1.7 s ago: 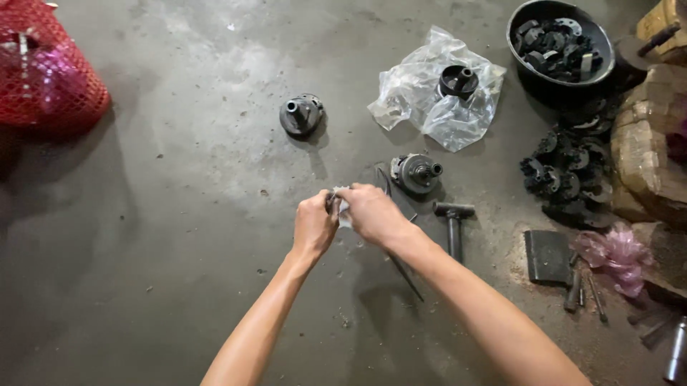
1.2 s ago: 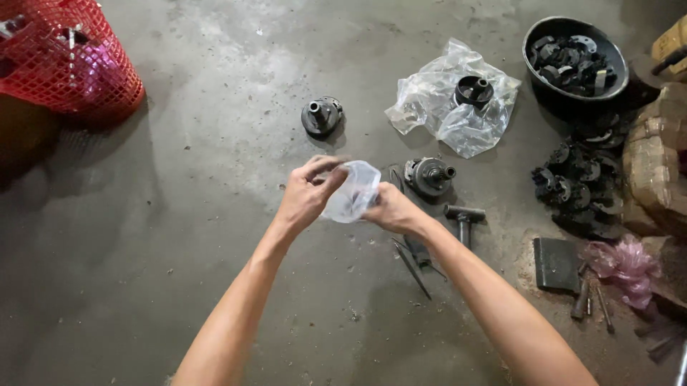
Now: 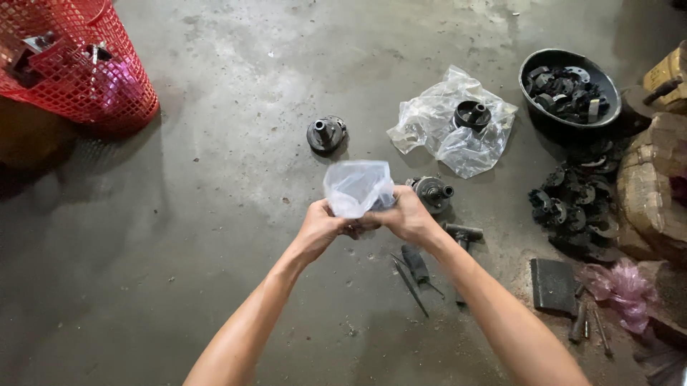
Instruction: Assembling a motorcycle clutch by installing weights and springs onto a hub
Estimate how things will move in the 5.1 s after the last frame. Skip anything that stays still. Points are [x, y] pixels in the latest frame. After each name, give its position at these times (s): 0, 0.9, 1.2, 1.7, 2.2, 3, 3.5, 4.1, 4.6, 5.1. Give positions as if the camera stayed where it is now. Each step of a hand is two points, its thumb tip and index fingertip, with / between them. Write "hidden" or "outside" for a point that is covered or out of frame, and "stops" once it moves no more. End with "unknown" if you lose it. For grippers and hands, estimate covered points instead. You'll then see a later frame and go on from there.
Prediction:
small translucent plastic bag: [357, 189] [369, 180] [362, 190] [374, 196] [372, 193] [362, 189] [356, 189] [390, 195] [417, 199] [438, 217]
left hand: [364, 219]/[355, 210] [357, 203]/[353, 191] [354, 198]/[349, 195] [355, 197]/[351, 185] [354, 200]/[349, 190] [357, 199]/[350, 195] [361, 201]/[352, 195] [363, 227]/[369, 215] [418, 196]/[418, 200] [438, 224]/[443, 211]
right hand: [352, 219]/[359, 211] [365, 211]/[368, 205] [362, 214]/[366, 205] [356, 213]/[364, 199] [365, 203]/[371, 193] [365, 211]/[365, 192] [370, 206]/[371, 194] [378, 219]/[381, 216] [424, 196]/[428, 196] [442, 224]/[438, 208]

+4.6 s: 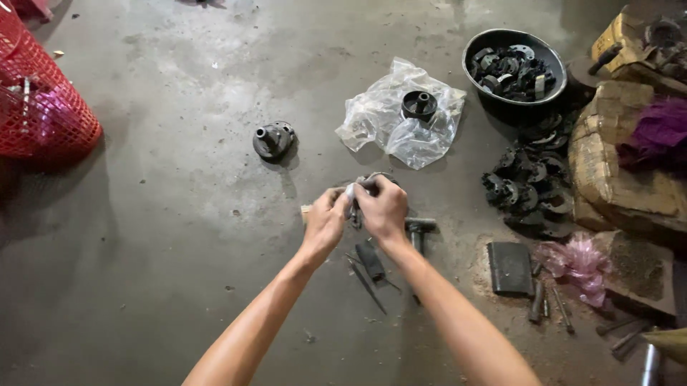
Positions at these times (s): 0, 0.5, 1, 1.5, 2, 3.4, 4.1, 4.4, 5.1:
small translucent plastic bag: [350, 194] [375, 209] [381, 214] [420, 203] [409, 213] [410, 209] [411, 209] [411, 212] [415, 202]
metal clutch drum with hollow shaft: [270, 143] [270, 143] [270, 143] [270, 143] [270, 143] [270, 143] [270, 143] [270, 143] [258, 163]
left hand: [347, 191]/[352, 194] [378, 215]/[382, 202] [382, 207]/[382, 207] [314, 223]/[310, 225] [387, 224]/[393, 194] [407, 219]/[411, 199] [409, 220]/[412, 199] [396, 221]/[398, 198] [262, 173]/[250, 169]
right hand: [357, 190]/[361, 189] [378, 215]/[370, 201] [368, 216]/[374, 197] [422, 210]/[421, 198] [414, 212]/[418, 208] [416, 209]/[418, 208] [413, 212]/[417, 209] [407, 217]/[421, 214] [318, 191]/[319, 188]

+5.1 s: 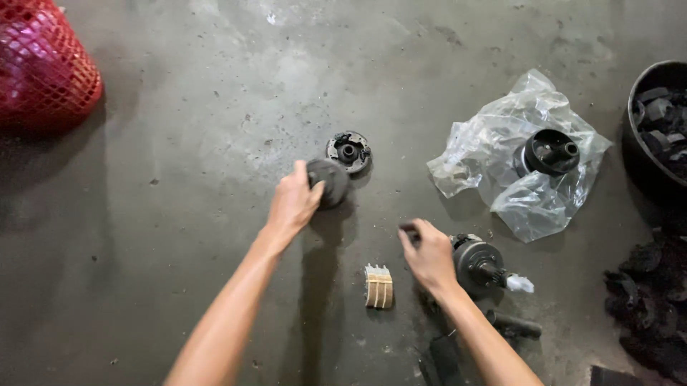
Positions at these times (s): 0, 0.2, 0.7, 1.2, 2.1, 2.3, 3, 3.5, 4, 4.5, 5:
metal clutch drum with hollow shaft: [326, 183] [277, 200] [265, 200] [281, 203] stops
round clutch hub plate: [349, 152] [349, 152] [345, 155] [330, 302] [345, 308] [343, 312] [353, 321] [351, 296] [353, 296] [352, 293] [357, 289]
ring of worn clutch weights: [349, 150] [349, 150] [344, 154] [330, 302] [347, 309] [345, 313] [354, 322] [353, 296] [354, 296] [353, 293] [358, 289]
pick tool with black T-handle: [448, 359] [448, 359] [448, 359] [448, 359] [460, 340] [440, 341] [405, 354] [399, 360] [399, 354] [405, 317] [402, 341]
left hand: [323, 187]/[306, 176] [279, 203]/[264, 192] [276, 210]/[259, 189] [292, 231]/[271, 189] [339, 335]/[333, 276] [331, 342]/[338, 281] [341, 353]/[362, 297] [343, 325]/[342, 273] [340, 323]/[347, 273] [351, 319]/[345, 289] [360, 319]/[353, 293]
right hand: [400, 234]/[401, 229] [371, 195]/[376, 181] [327, 170]/[348, 132] [341, 286]/[367, 245] [445, 350]/[463, 331] [424, 352]/[436, 314] [390, 338]/[383, 323] [374, 344]/[368, 332] [371, 345]/[366, 330] [379, 329]/[370, 319] [376, 326]/[377, 319]

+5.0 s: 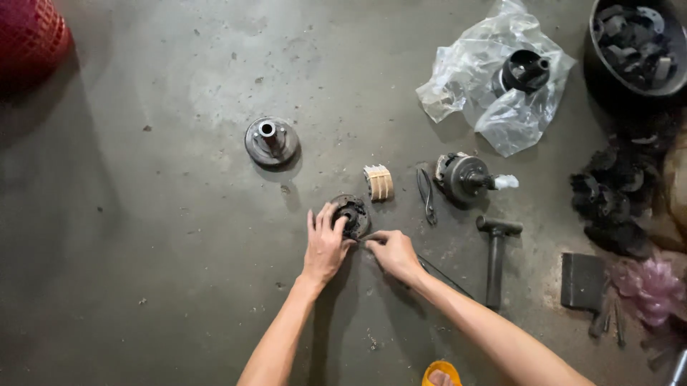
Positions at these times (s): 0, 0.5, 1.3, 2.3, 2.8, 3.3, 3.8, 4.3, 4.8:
pick tool with black T-handle: [393, 253] [411, 254] [404, 254] [385, 249] [398, 257] [400, 259] [400, 260] [401, 245] [396, 245]
left hand: [353, 244]/[344, 220] [323, 227]/[327, 227] [346, 241]/[334, 199] [348, 242]/[336, 210] [348, 233]/[342, 226] [313, 223]/[316, 221] [359, 240]/[344, 190] [343, 243]/[341, 195] [351, 238]/[342, 203]
right hand: [368, 245]/[368, 241] [387, 244]/[388, 244] [380, 249]/[376, 239] [365, 243]/[363, 240] [380, 246]/[382, 249] [383, 251]/[385, 253] [383, 256]/[384, 256] [371, 245]/[367, 235] [370, 246]/[363, 233]

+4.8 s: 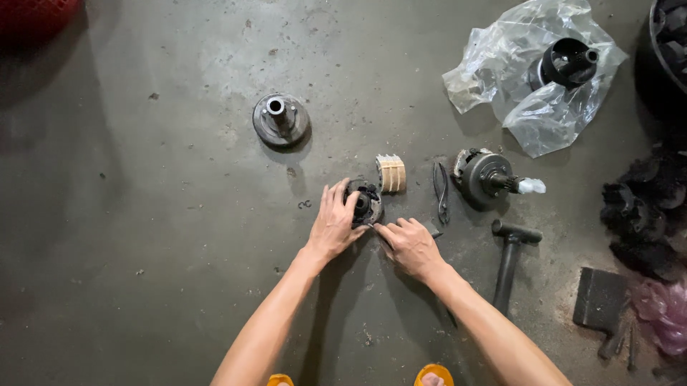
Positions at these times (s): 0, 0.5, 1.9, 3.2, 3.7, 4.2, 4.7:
ring of worn clutch weights: [362, 204] [363, 205] [360, 204] [362, 211] [360, 210] [354, 216] [356, 214]
pick tool with black T-handle: [409, 241] [409, 227] [432, 222] stops
steel hammer: [511, 259] [511, 259] [523, 249] [394, 237] [507, 252] [501, 263] [501, 263]
left hand: [362, 230]/[357, 193] [363, 230]/[357, 198] [316, 197]/[311, 191] [374, 236]/[356, 182] [335, 204]/[325, 195] [326, 209]/[325, 209] [316, 217]/[317, 216]
right hand: [382, 240]/[376, 226] [392, 234]/[380, 227] [517, 260]/[522, 266] [385, 251]/[388, 221] [497, 264]/[514, 249] [362, 200]/[366, 193] [363, 234]/[364, 230]

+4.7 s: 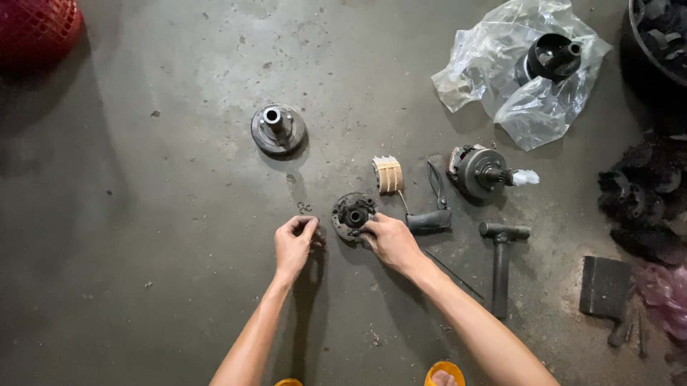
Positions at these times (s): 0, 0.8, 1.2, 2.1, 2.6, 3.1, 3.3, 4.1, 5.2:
ring of worn clutch weights: [354, 217] [358, 218] [360, 218] [365, 211] [258, 215] [245, 228] stops
steel hammer: [501, 258] [501, 258] [507, 258] [389, 240] [506, 250] [504, 260] stops
left hand: [315, 222]/[316, 221] [283, 210]/[287, 201] [373, 249]/[347, 196] [379, 238]/[345, 189] [287, 230]/[234, 202] [354, 229]/[350, 209] [355, 226]/[351, 218] [354, 224]/[353, 216] [350, 221]/[352, 213]
right hand: [362, 236]/[363, 232] [325, 203]/[326, 200] [479, 247]/[511, 248] [392, 254]/[384, 221] [495, 264]/[511, 247] [382, 218]/[375, 201] [368, 218]/[368, 208] [366, 247]/[365, 240] [366, 225]/[369, 219]

